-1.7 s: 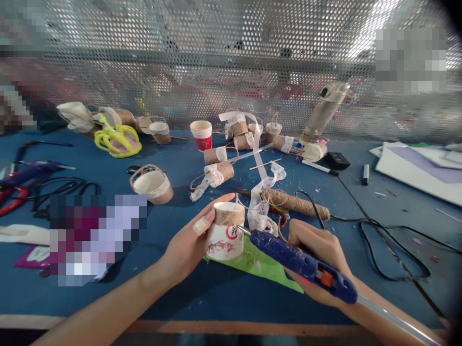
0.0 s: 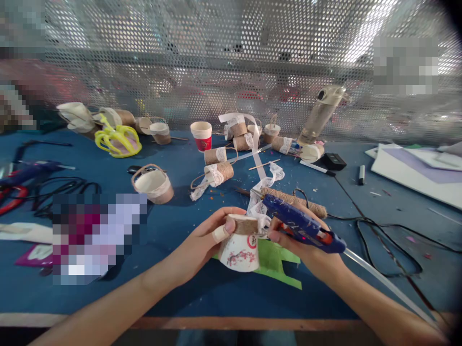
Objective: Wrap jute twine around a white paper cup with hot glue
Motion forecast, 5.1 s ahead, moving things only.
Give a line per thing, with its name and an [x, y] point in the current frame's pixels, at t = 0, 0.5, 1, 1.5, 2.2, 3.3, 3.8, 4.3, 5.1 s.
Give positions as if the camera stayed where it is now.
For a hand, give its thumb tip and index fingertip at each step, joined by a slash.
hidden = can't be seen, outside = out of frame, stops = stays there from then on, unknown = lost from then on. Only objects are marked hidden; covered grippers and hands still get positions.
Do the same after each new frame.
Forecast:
white paper cup partly wrapped in twine: [240, 244] [245, 245] [247, 245] [247, 244] [249, 246] [233, 241] [240, 288] [228, 237] [226, 231]
blue hot glue gun: [300, 221] [297, 219] [293, 217] [295, 221] [296, 222] [295, 226] [289, 229] [323, 226] [306, 249]
left hand: [235, 222]/[244, 217] [233, 224]/[244, 217] [233, 225]/[244, 215] [232, 227]/[243, 214] [233, 228]/[245, 216] [232, 216]/[244, 217] [245, 246]/[262, 252] [219, 208]/[242, 205] [217, 207]/[234, 203]
right hand: [269, 234]/[279, 229] [266, 232]/[276, 230] [265, 233]/[276, 228] [266, 233]/[276, 230] [266, 233]/[276, 227] [268, 233]/[273, 227] [264, 237]/[271, 232] [287, 223]/[293, 225] [285, 248]/[304, 252]

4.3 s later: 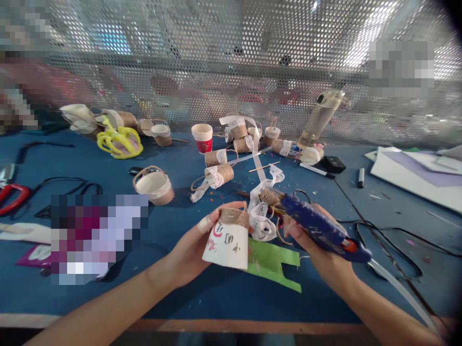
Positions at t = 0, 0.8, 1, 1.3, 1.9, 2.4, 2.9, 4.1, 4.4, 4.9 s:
white paper cup partly wrapped in twine: [228, 239] [226, 233] [226, 233] [227, 233] [226, 231] [228, 229] [226, 228] stops
blue hot glue gun: [323, 229] [305, 252] [305, 252] [306, 255] [304, 256] stops
left hand: [219, 210]/[243, 207] [217, 208]/[234, 205] [217, 210]/[234, 203] [219, 213]/[232, 202] [215, 214]/[231, 199] [220, 213]/[229, 200] [217, 209]/[234, 202] [214, 205]/[233, 199] [214, 206]/[232, 198] [216, 207]/[234, 202]
right hand: [286, 226]/[292, 227] [284, 251]/[304, 254] [285, 252]/[305, 256] [285, 252]/[307, 256] [285, 253]/[305, 255] [284, 254]/[305, 256] [283, 253]/[305, 257] [284, 257]/[306, 259] [283, 255]/[307, 256] [282, 253]/[306, 257]

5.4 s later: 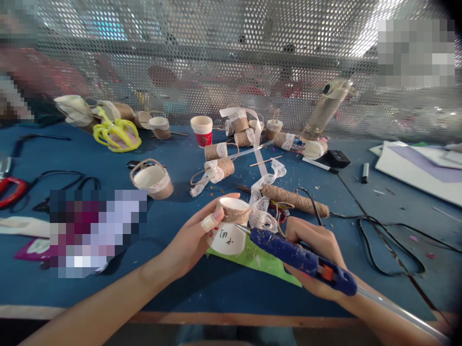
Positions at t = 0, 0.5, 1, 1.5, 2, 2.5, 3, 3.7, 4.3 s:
white paper cup partly wrapped in twine: [230, 227] [243, 245] [236, 236] [236, 232] [240, 238] [244, 239] [246, 241] [243, 240] [226, 232]
blue hot glue gun: [301, 259] [294, 225] [308, 220] [303, 215] [300, 214] [296, 214] [293, 216] [289, 224] [296, 229]
left hand: [222, 207]/[237, 196] [239, 223]/[252, 212] [235, 214]/[243, 210] [231, 213]/[239, 204] [234, 217]/[242, 207] [235, 221]/[244, 208] [238, 227]/[247, 212] [234, 213]/[251, 210] [222, 202]/[242, 206]
right hand: [284, 255]/[307, 257] [267, 232]/[271, 218] [271, 235]/[280, 232] [271, 230]/[280, 228] [271, 228]/[279, 226] [267, 227]/[276, 226] [266, 228]/[278, 226] [265, 230]/[272, 230] [273, 231]/[277, 224]

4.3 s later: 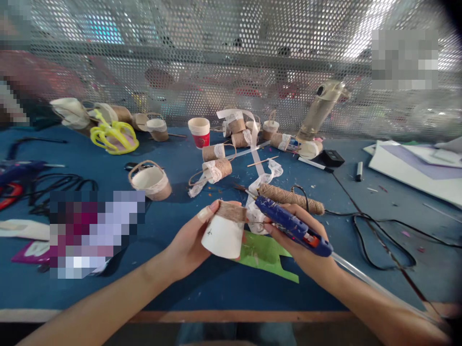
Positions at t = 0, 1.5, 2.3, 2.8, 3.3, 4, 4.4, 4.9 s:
white paper cup partly wrapped in twine: [224, 231] [213, 289] [212, 260] [220, 228] [223, 228] [225, 227] [223, 226] [222, 225]
blue hot glue gun: [292, 226] [285, 208] [311, 197] [306, 235] [303, 237] [303, 243] stops
left hand: [220, 202]/[239, 205] [214, 234]/[255, 231] [198, 217]/[240, 197] [210, 196]/[229, 185] [211, 199]/[229, 186] [214, 201]/[230, 189] [215, 200]/[229, 195] [211, 198]/[232, 197]
right hand: [270, 229]/[273, 222] [266, 218]/[266, 208] [288, 200]/[292, 203] [278, 246]/[292, 247] [280, 239]/[294, 246] [282, 247]/[303, 249] stops

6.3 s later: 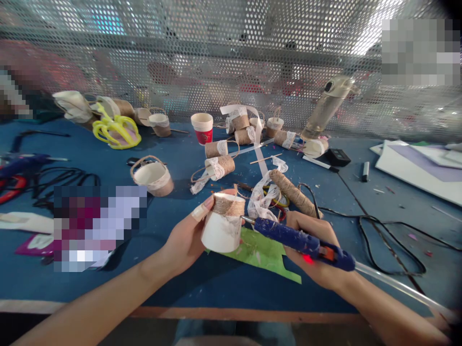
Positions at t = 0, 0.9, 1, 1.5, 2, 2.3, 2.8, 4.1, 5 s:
white paper cup partly wrapped in twine: [223, 224] [240, 257] [240, 255] [237, 238] [240, 239] [242, 239] [244, 240] [244, 239] [246, 230]
blue hot glue gun: [302, 242] [304, 232] [303, 232] [303, 231] [296, 224] [294, 222] [291, 220] [291, 223] [291, 227]
left hand: [215, 196]/[234, 191] [245, 225]/[257, 222] [244, 223]/[256, 220] [234, 212]/[243, 212] [236, 212]/[245, 210] [236, 213]/[247, 211] [236, 216]/[248, 212] [241, 224]/[249, 210] [220, 223]/[218, 232]
right hand: [285, 246]/[306, 248] [272, 245]/[275, 234] [272, 244]/[274, 232] [269, 244]/[278, 238] [266, 234]/[274, 230] [266, 234]/[274, 230] [266, 233]/[272, 225] [264, 233]/[273, 230] [263, 248]/[277, 235]

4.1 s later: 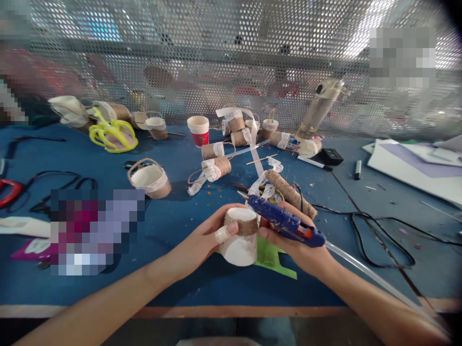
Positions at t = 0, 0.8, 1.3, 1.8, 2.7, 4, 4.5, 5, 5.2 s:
white paper cup partly wrapped in twine: [240, 237] [241, 229] [242, 226] [240, 229] [239, 247] [199, 259] [211, 297] [221, 263] [225, 250]
blue hot glue gun: [284, 220] [285, 224] [282, 224] [281, 227] [286, 229] [291, 199] [303, 191] [373, 157] [315, 174]
left hand: [236, 223]/[244, 209] [216, 223]/[215, 232] unknown
right hand: [259, 231]/[268, 227] [258, 245]/[272, 233] [258, 245]/[273, 234] [258, 248]/[272, 234] [264, 259]/[273, 240] [277, 204]/[283, 203] [283, 194]/[288, 193] [320, 160]/[319, 170] [287, 180]/[288, 177]

